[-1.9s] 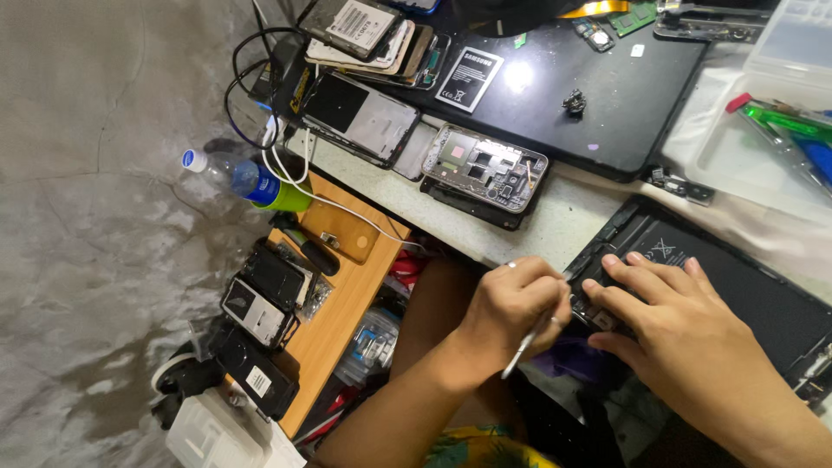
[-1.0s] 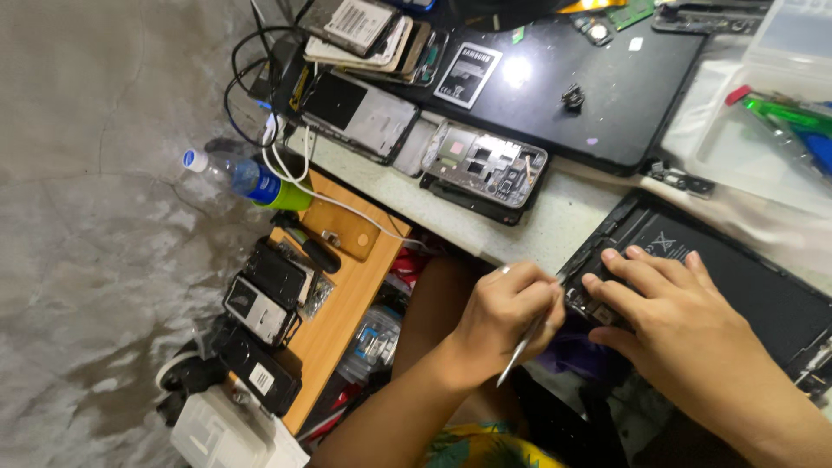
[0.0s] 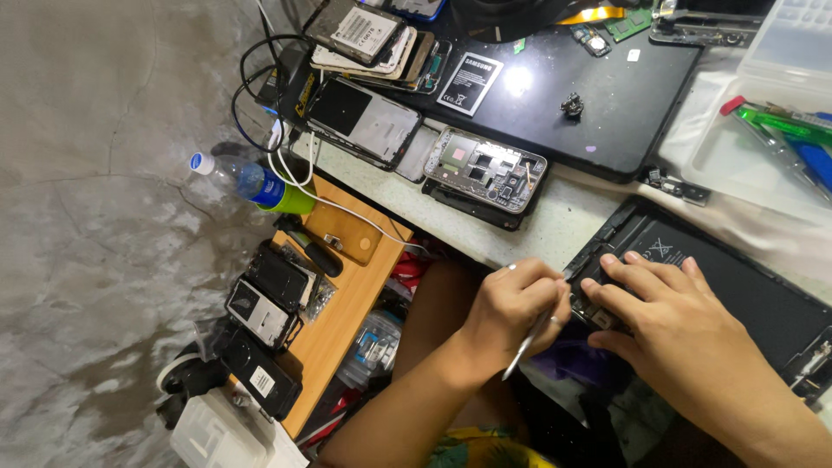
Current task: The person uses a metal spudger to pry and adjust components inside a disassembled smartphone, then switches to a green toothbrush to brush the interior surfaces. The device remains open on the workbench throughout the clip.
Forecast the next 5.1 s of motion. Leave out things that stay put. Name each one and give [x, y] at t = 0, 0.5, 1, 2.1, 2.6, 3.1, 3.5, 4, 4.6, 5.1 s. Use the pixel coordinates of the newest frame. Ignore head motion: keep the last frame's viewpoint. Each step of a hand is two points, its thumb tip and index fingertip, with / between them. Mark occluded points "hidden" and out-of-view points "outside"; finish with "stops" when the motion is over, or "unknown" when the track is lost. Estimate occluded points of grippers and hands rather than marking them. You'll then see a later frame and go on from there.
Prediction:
metal spudger: [534, 333] [532, 334] [543, 318] [549, 305] [562, 297] [555, 306] [554, 312] [552, 311] [553, 314] [541, 324]
left hand: [568, 291]/[555, 297] [567, 293]/[551, 300] [578, 276]/[565, 284] [581, 276]/[573, 279] [583, 285]/[572, 282] [589, 280]/[575, 280] [589, 280]/[573, 284] [583, 283]/[572, 287] [583, 285]/[570, 288] [578, 286]/[564, 289]

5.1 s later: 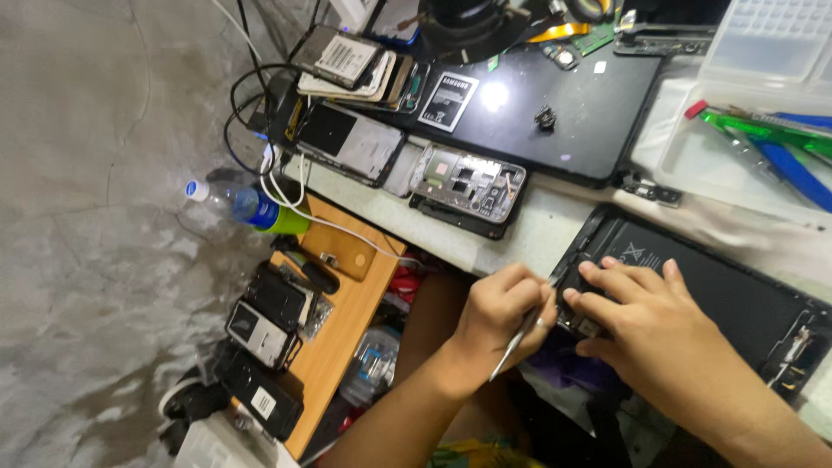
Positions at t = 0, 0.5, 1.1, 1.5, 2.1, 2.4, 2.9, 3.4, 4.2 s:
metal spudger: [525, 328] [531, 321] [516, 338] [521, 331] [526, 317] [532, 311] [534, 309] [536, 322] [532, 333]
left hand: [559, 288]/[545, 292] [561, 288]/[546, 294] [546, 306]/[533, 309] [554, 295]/[544, 298] [555, 289]/[541, 292] [567, 277]/[553, 282] [566, 278]/[553, 283] [572, 270]/[560, 276] [565, 280]/[556, 282]

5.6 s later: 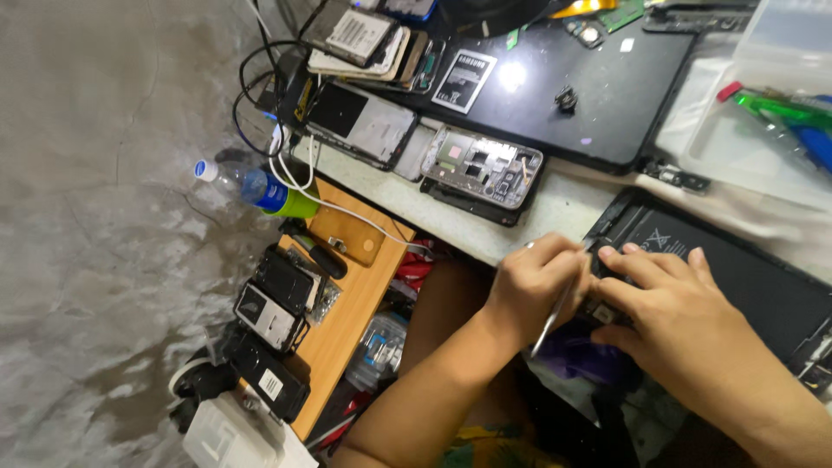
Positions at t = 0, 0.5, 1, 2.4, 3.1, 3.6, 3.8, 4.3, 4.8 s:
metal spudger: [558, 309] [552, 311] [561, 294] [512, 255] [527, 289] [528, 300] [531, 296] [549, 293] [542, 300]
left hand: [587, 265]/[575, 269] [591, 264]/[577, 268] [588, 266]/[576, 270] [563, 244]/[545, 235] [561, 273]/[555, 261] [562, 275]/[558, 263] [559, 278]/[557, 261] [573, 269]/[572, 258] [571, 278]/[566, 270]
right hand: [601, 338]/[594, 281] [603, 334]/[595, 280] [604, 338]/[598, 284] [603, 324]/[600, 271] [608, 224]/[605, 220] [625, 199]/[624, 194] [682, 243]/[688, 234] [605, 345]/[613, 281] [588, 339]/[589, 251]

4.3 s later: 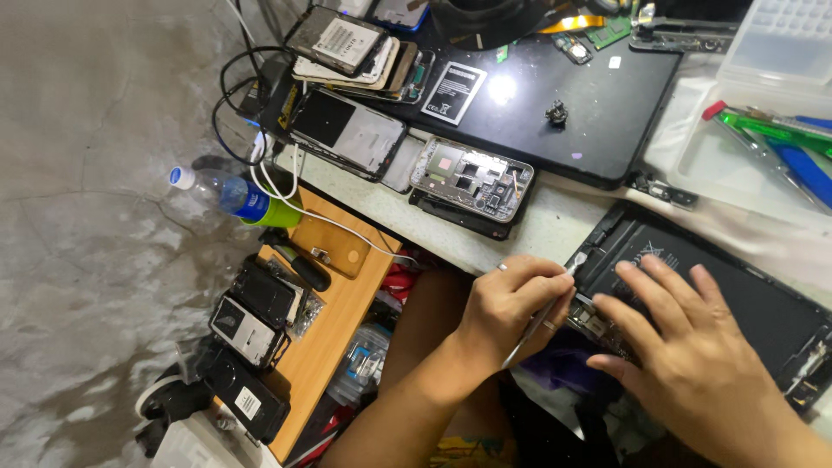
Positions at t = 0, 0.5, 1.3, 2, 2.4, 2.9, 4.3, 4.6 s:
metal spudger: [543, 315] [537, 321] [546, 326] [554, 320] [558, 321] [550, 334] [564, 303] [557, 319]
right hand: [598, 367]/[606, 302] [583, 362]/[584, 273] [587, 362]/[586, 272] [584, 361]/[588, 275] [585, 363]/[588, 278] [584, 355]/[589, 268] stops

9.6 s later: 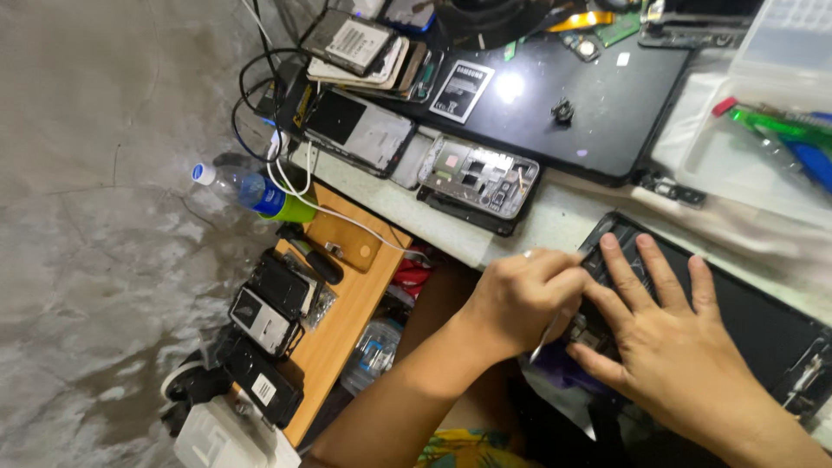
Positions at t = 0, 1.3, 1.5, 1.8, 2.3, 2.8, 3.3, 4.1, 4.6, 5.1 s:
metal spudger: [556, 313] [532, 314] [536, 316] [539, 324] [534, 326] [542, 326] [548, 316] [548, 318] [533, 332] [541, 319]
left hand: [580, 283]/[583, 276] [557, 294]/[545, 291] [560, 293]/[551, 288] [558, 298]/[559, 290] [564, 291]/[558, 290] [569, 282]/[558, 289] [569, 284]/[556, 290] [571, 287]/[561, 292] [566, 295]/[557, 298] [569, 291]/[559, 289]
right hand: [578, 350]/[593, 272] [570, 356]/[579, 274] [571, 357]/[580, 274] [565, 356]/[578, 271] [566, 358]/[574, 269] [569, 358]/[576, 272] [557, 354]/[574, 274] [559, 357]/[572, 276] [567, 359]/[575, 273] [567, 357]/[576, 269]

